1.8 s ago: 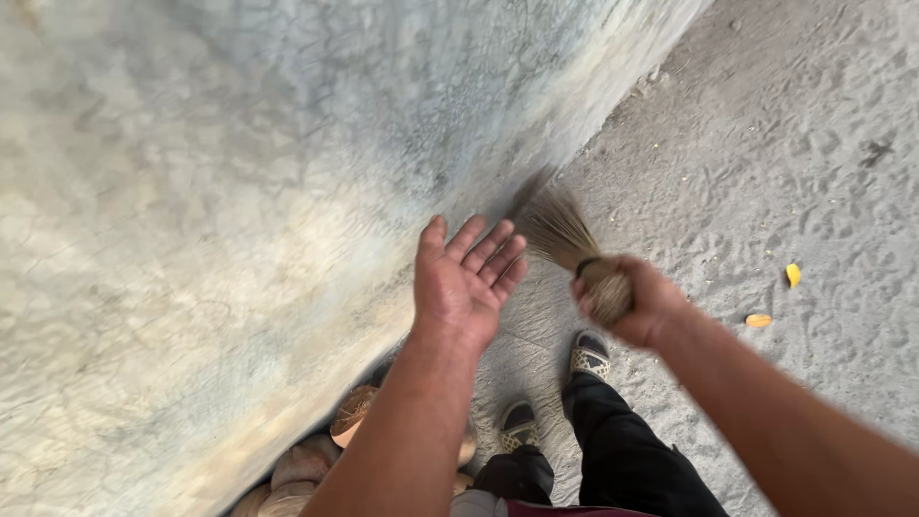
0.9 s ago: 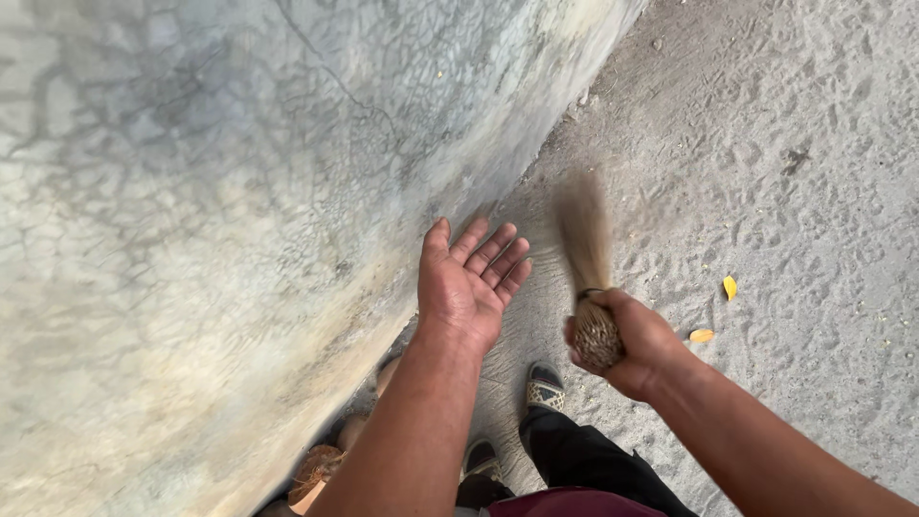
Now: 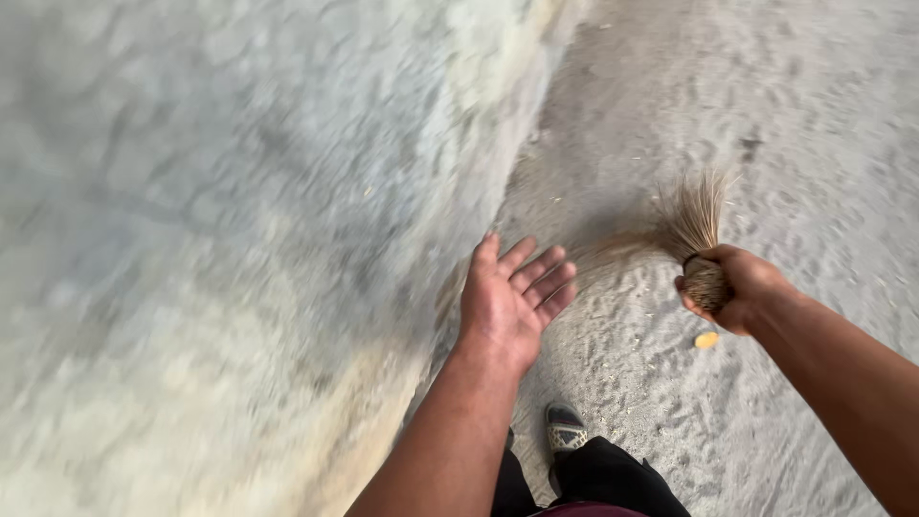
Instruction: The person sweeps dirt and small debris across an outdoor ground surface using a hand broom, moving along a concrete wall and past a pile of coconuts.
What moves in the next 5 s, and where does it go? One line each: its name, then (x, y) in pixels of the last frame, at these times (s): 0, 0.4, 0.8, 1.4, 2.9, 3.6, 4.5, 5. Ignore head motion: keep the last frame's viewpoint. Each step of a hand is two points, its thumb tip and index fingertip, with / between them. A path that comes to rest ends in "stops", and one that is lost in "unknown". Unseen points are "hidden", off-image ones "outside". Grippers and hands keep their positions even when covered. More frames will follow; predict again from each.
stick hand broom: (695, 241) (728, 241) (722, 332) (680, 343) (722, 387) (876, 462) (909, 440) outside
narrow yellow-orange leaf: (707, 340) (707, 340) (707, 340) (707, 340) (707, 340) (707, 340) (756, 287) (740, 233)
left hand: (491, 239)/(535, 245) (653, 208)/(659, 241) (715, 378)/(704, 413) (683, 359)/(667, 355) (703, 398)/(683, 401) (865, 472)/(832, 474) (909, 429)/(863, 420) outside
right hand: (703, 256)/(687, 266) (745, 273)/(720, 276) (748, 378)/(707, 393) outside outside outside outside outside

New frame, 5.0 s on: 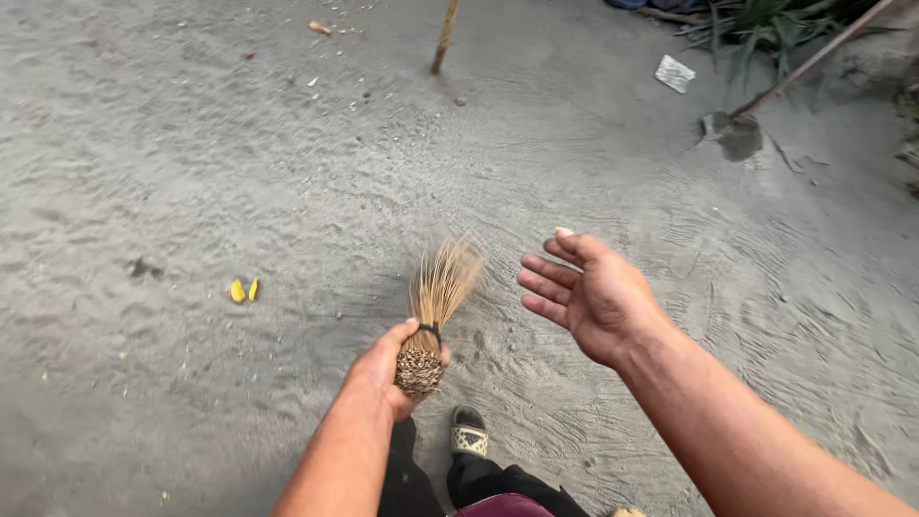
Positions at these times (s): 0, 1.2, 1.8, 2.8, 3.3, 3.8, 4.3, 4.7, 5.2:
stick hand broom: (435, 309) (384, 185) (365, 116) (333, 72) (388, 54) (433, 22) outside outside outside
left hand: (412, 319)/(424, 327) (366, 195)/(379, 208) (365, 128)/(375, 146) (349, 76)/(350, 93) (378, 54)/(381, 70) (416, 17)/(422, 31) outside/(454, 3) outside outside
right hand: (569, 233)/(549, 244) (484, 88)/(477, 113) outside/(502, 27) outside/(547, 10) outside outside outside outside outside

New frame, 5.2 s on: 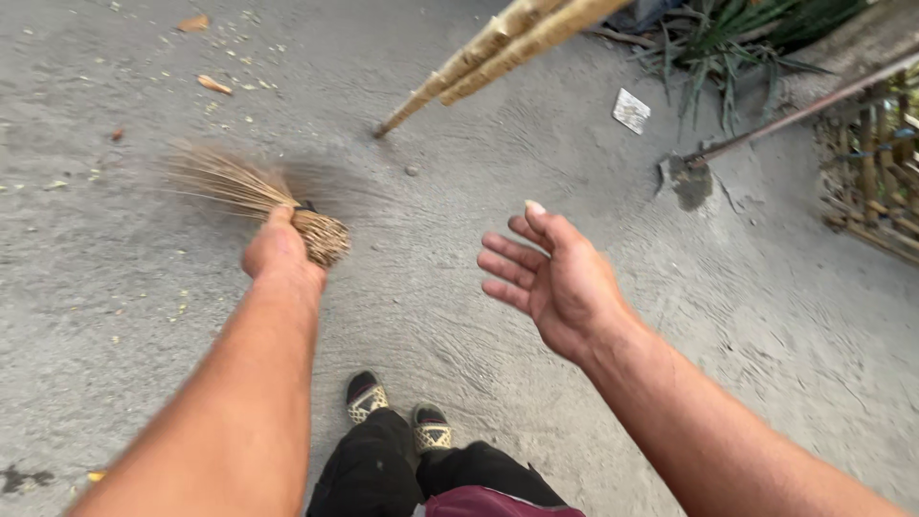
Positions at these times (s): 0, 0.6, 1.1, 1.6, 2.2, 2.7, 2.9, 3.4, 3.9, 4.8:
stick hand broom: (266, 201) (313, 157) (278, 232) (78, 272) outside outside outside outside outside outside
broad yellow leaf: (107, 478) (107, 478) (107, 478) (107, 478) (107, 478) outside outside stops
narrow yellow-orange leaf: (96, 475) (96, 475) (96, 475) (96, 475) (96, 475) outside (92, 511) stops
left hand: (286, 204)/(292, 208) (302, 155)/(318, 167) (247, 237)/(262, 240) (112, 289)/(114, 285) outside outside outside outside outside outside
right hand: (535, 209)/(509, 221) (524, 185)/(501, 197) (407, 188)/(399, 201) (146, 256)/(189, 285) outside outside outside outside outside outside

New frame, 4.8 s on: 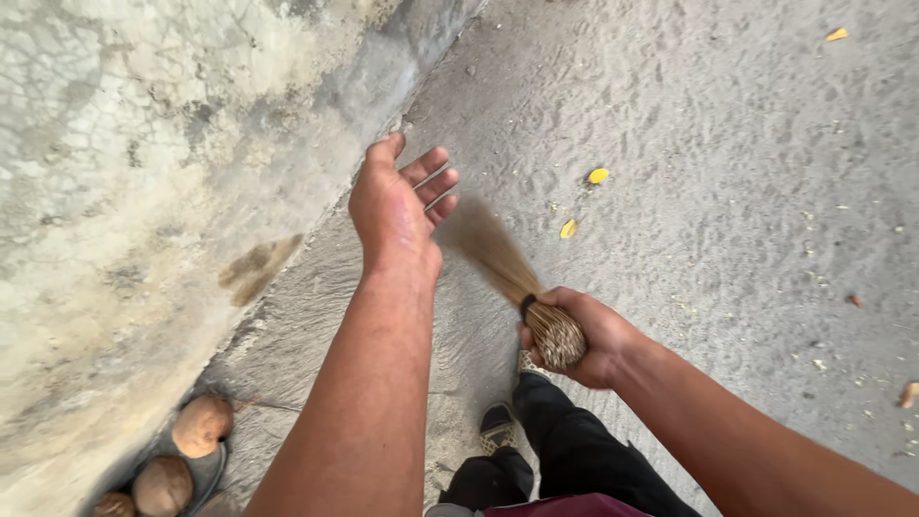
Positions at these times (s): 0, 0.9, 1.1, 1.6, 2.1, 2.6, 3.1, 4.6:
stick hand broom: (510, 280) (664, 223) (603, 217) (534, 159) (402, 154) (336, 138) (428, 116) (528, 7)
narrow yellow-orange leaf: (569, 228) (628, 205) (673, 183) (671, 197) stops
left hand: (390, 144)/(398, 138) (499, 41)/(496, 53) (487, 27)/(486, 37) outside outside outside outside outside
right hand: (548, 295)/(534, 307) (630, 242)/(618, 260) (600, 248)/(586, 264) (514, 203)/(508, 221) (406, 167)/(402, 181) (360, 138)/(348, 148) (469, 112)/(460, 127) (530, 20)/(519, 42)

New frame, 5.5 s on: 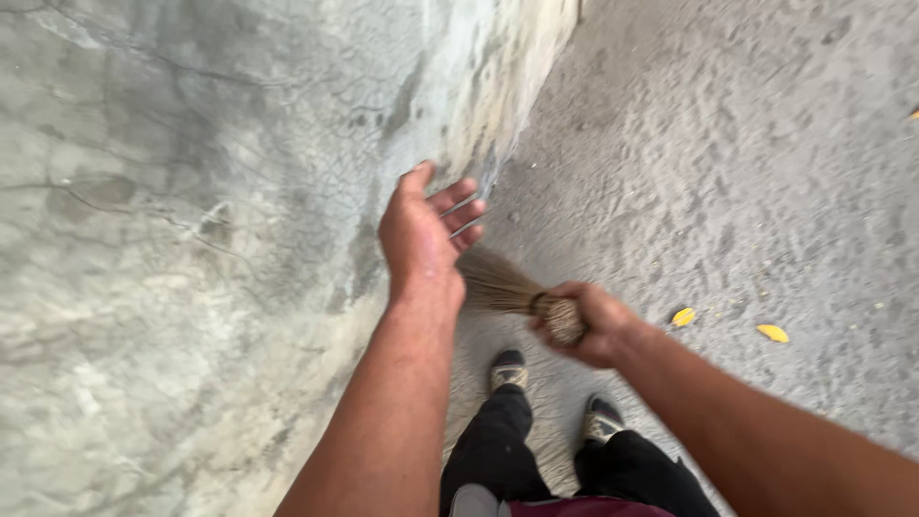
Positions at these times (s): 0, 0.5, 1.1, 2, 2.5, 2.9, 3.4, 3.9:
stick hand broom: (513, 294) (497, 246) (564, 163) (817, 89) (821, 113) (697, 286) (755, 204) (726, 136)
broad yellow leaf: (684, 317) (684, 317) (684, 317) (684, 317) (684, 317) (684, 317) outside (838, 78)
left hand: (422, 168)/(429, 168) (436, 82)/(451, 92) (463, 16)/(475, 33) outside (833, 135)/(807, 180) (707, 276)/(690, 285) (735, 211)/(728, 219) (703, 175)/(693, 171)
right hand: (553, 288)/(538, 299) (529, 256)/(516, 262) (606, 171)/(586, 184) (810, 113)/(793, 127) (830, 134)/(786, 147) outside/(895, 302) (866, 306)/(841, 330) (868, 374)/(845, 383)

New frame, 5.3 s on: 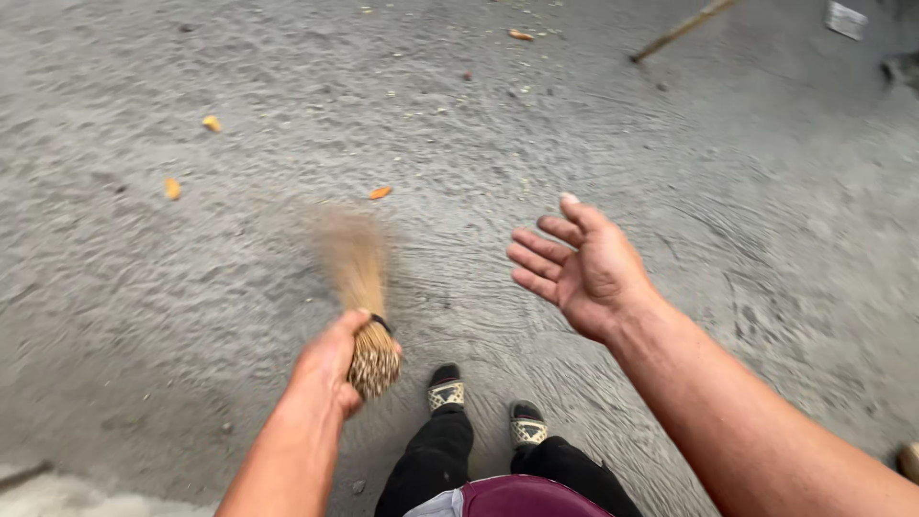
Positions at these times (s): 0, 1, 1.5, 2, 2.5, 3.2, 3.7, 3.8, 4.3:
stick hand broom: (363, 299) (478, 225) (591, 194) (579, 149) (531, 121) (486, 60) (505, 86) (468, 67) (570, 72)
narrow yellow-orange leaf: (379, 192) (395, 169) (395, 169) (413, 115) (418, 104) (417, 62) (417, 25) stops
left hand: (360, 311)/(373, 317) (458, 221)/(461, 232) (566, 194)/(571, 207) (595, 162)/(587, 175) (553, 130)/(550, 140) (516, 63)/(516, 78) (479, 78)/(484, 93) (472, 64)/(474, 81) (551, 65)/(555, 79)
right hand: (567, 196)/(539, 219) (808, 185)/(745, 202) (825, 70)/(764, 103) (859, 63)/(792, 97) (892, 49)/(823, 84) outside outside outside outside

